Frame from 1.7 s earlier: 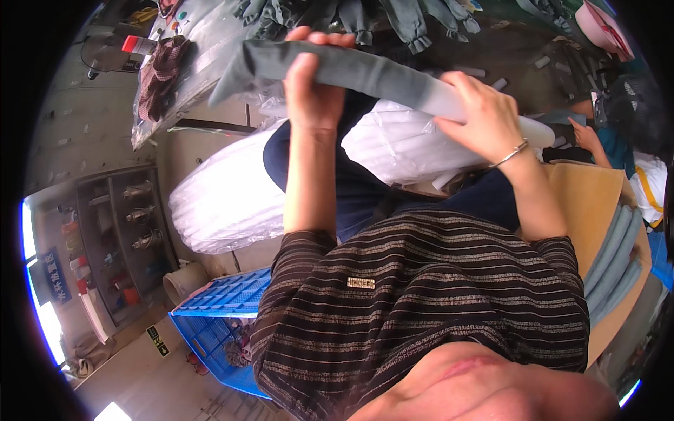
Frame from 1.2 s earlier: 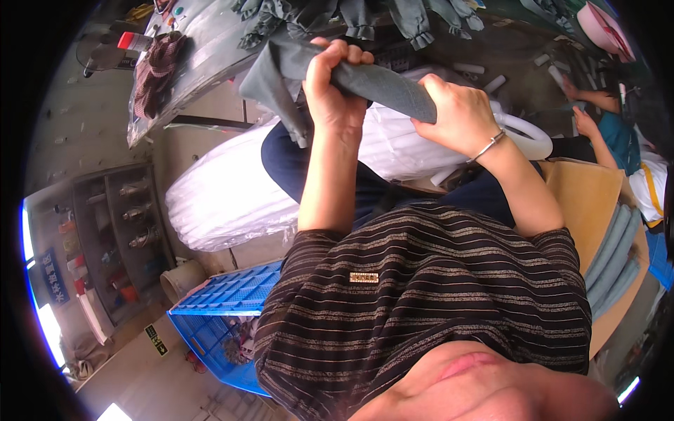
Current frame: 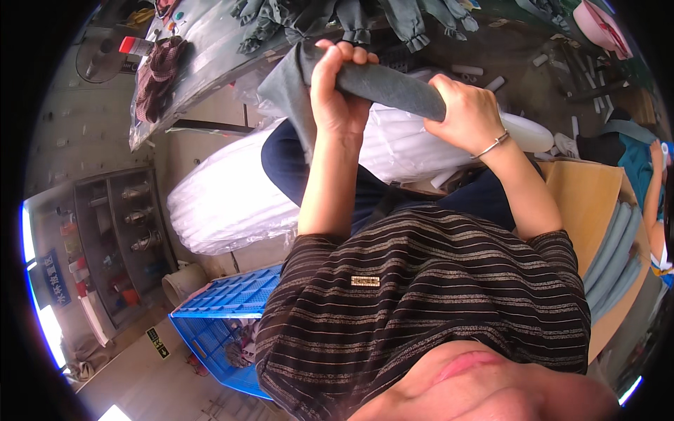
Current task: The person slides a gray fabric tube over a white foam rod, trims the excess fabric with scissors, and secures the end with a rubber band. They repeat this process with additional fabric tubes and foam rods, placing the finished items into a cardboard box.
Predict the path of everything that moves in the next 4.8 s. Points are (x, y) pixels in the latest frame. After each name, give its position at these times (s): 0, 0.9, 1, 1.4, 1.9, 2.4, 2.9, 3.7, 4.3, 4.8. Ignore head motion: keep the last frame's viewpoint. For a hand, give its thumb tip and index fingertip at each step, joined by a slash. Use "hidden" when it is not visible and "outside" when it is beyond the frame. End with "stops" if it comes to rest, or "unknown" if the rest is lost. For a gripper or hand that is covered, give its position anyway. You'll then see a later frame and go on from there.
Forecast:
gray fabric tube: (358, 80) (323, 63) (325, 67) (305, 68) (306, 59) (312, 58) (352, 68) (372, 80) (365, 80) (373, 84)
left hand: (329, 50)/(328, 45) (382, 64)/(370, 50) (390, 72)/(383, 55) (338, 56)/(326, 43) (337, 50)/(335, 36) (333, 50)/(328, 27) (337, 59)/(340, 32) (352, 60)/(344, 47) (320, 55)/(311, 43) (323, 55)/(322, 43)
right hand: (430, 115)/(435, 91) (416, 105)/(423, 80) (416, 105)/(423, 81) (406, 99)/(411, 73) (424, 111)/(430, 86) (424, 105)/(431, 83) (430, 102)/(436, 79) (435, 105)/(440, 85) (403, 98)/(407, 72) (427, 110)/(433, 86)

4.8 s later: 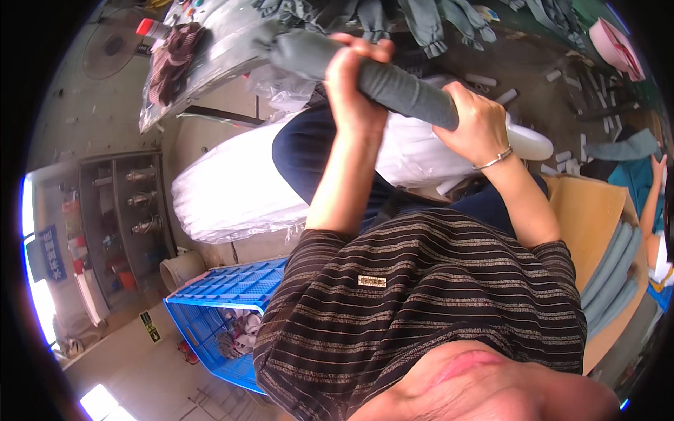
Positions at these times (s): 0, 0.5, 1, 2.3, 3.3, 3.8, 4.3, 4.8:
gray fabric tube: (390, 86) (417, 73) (429, 88) (463, 106) (456, 97) (454, 86) (448, 73) (449, 85)
white foam rod: (524, 141) (538, 144) (548, 144) (564, 168) (564, 146) (567, 137) (563, 124) (557, 132)
left hand: (343, 55)/(342, 42) (392, 68)/(351, 36) (366, 79)/(355, 87) (379, 95)/(389, 95) (401, 101)/(386, 94) (420, 86)/(405, 67) (394, 46)/(426, 47) (420, 72)/(427, 57)
right hand: (439, 116)/(447, 92) (447, 101)/(453, 72) (452, 107)/(460, 85) (486, 120)/(495, 100) (479, 115)/(485, 97) (467, 105)/(469, 76) (451, 85)/(446, 49) (455, 103)/(448, 64)

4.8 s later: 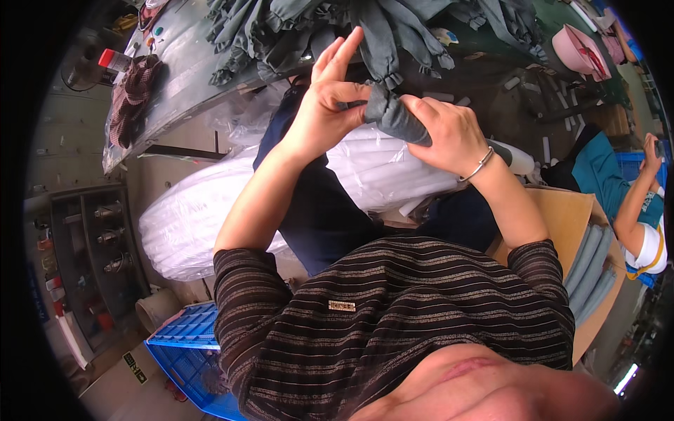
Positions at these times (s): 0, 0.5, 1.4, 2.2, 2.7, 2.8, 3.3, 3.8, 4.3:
gray fabric tube: (405, 123) (403, 111) (431, 124) (446, 149) (413, 119) (415, 125) (394, 103) (401, 86) (442, 180)
white foam rod: (520, 161) (518, 153) (529, 146) hidden hidden hidden (551, 145) (559, 145) hidden
left hand: (376, 112)/(382, 96) (380, 102)/(382, 95) (399, 123)/(390, 112) (347, 157)/(318, 181) (275, 106)/(279, 132) (280, 111)/(282, 98) (297, 123)/(290, 95) (283, 71)/(284, 70) (138, 160)/(141, 173)
right hand: (412, 139)/(404, 100) (389, 115)/(400, 83) (424, 139)/(430, 112) (487, 167)/(477, 130) (486, 148)/(481, 120) (490, 147)/(484, 120) (467, 138)/(467, 106) (465, 123)/(477, 90) (523, 183)/(552, 154)

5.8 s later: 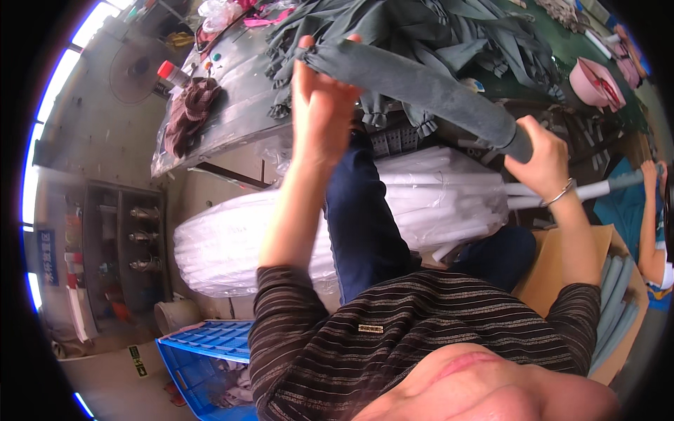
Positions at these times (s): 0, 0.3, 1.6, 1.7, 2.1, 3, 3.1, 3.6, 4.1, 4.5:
gray fabric tube: (421, 89) (424, 107) (425, 112) (426, 117) (418, 128) (428, 128) (429, 131) (419, 120) (417, 92) (415, 112)
white foam rod: hidden hidden hidden hidden hidden (523, 235) (519, 231) (498, 208) (506, 206) (511, 204)
left hand: (319, 87)/(318, 36) (409, 72)/(379, 44) (389, 61)/(394, 72) (388, 62)/(394, 75) (332, 59)/(348, 63) (362, 60)/(357, 70) (362, 59)/(357, 70) (368, 38)/(374, 40) (382, 41)/(387, 43) (365, 47)/(363, 56)
right hand: (511, 153)/(519, 125) (474, 162)/(486, 138) (437, 142)/(443, 129) (442, 148)/(447, 134) (476, 196)/(474, 165) (483, 212)/(480, 173) (488, 219)/(489, 183) (425, 157)/(428, 136) (434, 133)/(445, 110) (418, 142)/(420, 134)

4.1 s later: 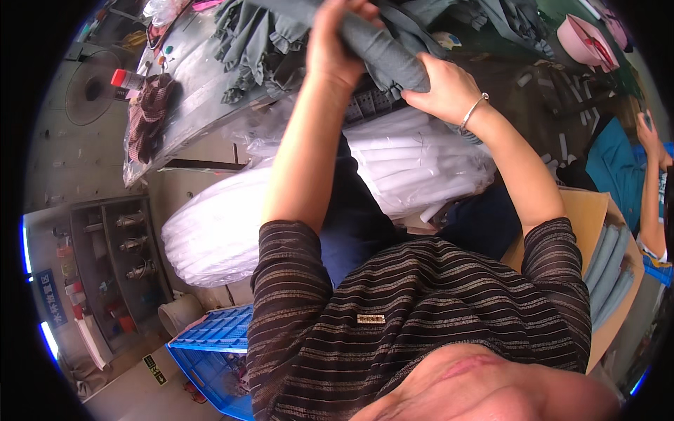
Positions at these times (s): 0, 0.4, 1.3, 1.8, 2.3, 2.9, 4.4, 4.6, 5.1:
gray fabric tube: (379, 53) (380, 75) (431, 65) (412, 60) (319, 68) (312, 92) (299, 121) (293, 124) (318, 104)
left hand: (330, 1)/(338, 3) (315, 10)/(314, 21) (428, 16)/(429, 9) (413, 24)/(411, 13) (294, 20)/(294, 16) (262, 60)/(262, 57) (226, 98)/(227, 86) (226, 97)/(226, 92) (240, 74)/(241, 73)
right hand: (404, 96)/(416, 69) (385, 109)/(388, 99) (423, 129)/(429, 102) (425, 132)/(428, 83) (351, 130)/(350, 105) (362, 139)/(361, 88) (367, 162)/(369, 130) (392, 194)/(373, 140) (430, 159)/(437, 129)

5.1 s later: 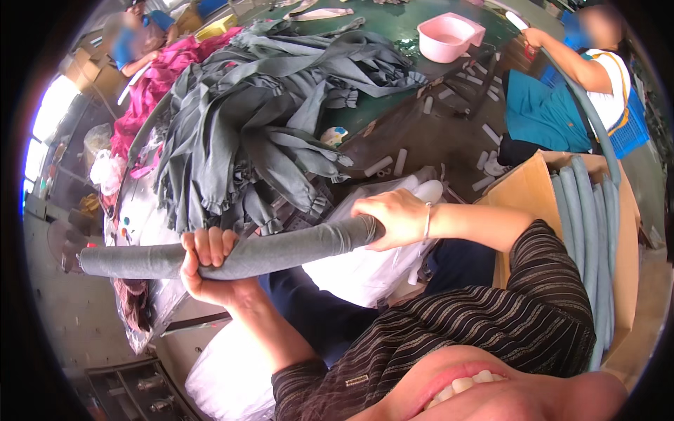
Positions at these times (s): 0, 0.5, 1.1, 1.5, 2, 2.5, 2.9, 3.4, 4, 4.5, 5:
gray fabric tube: (258, 255) (213, 248) (287, 261) (279, 250) (285, 249) (233, 243) (260, 261) (287, 283) (316, 309) (347, 327) (367, 323)
white foam rod: hidden (421, 214) (418, 202) (416, 195) (430, 197) (445, 199) (458, 200) hidden hidden hidden hidden
left hand: (194, 257)/(194, 254) (240, 252)/(231, 225) (222, 274)/(221, 273) (219, 260)/(219, 252) (228, 256)/(233, 252) (163, 260)/(168, 237) (190, 271)/(190, 267) (153, 345)/(154, 346) (329, 330)/(290, 278) (389, 286)/(382, 265) (388, 251)/(392, 253)
right hand: (368, 246)/(361, 219) (332, 252)/(325, 227) (404, 220)/(395, 199) (360, 241)/(342, 207) (391, 212)/(380, 192) (357, 220)/(342, 198) (300, 262)/(281, 232) (392, 227)/(383, 205) (340, 301)/(319, 275) (388, 244)/(403, 235) (403, 253)/(402, 245)

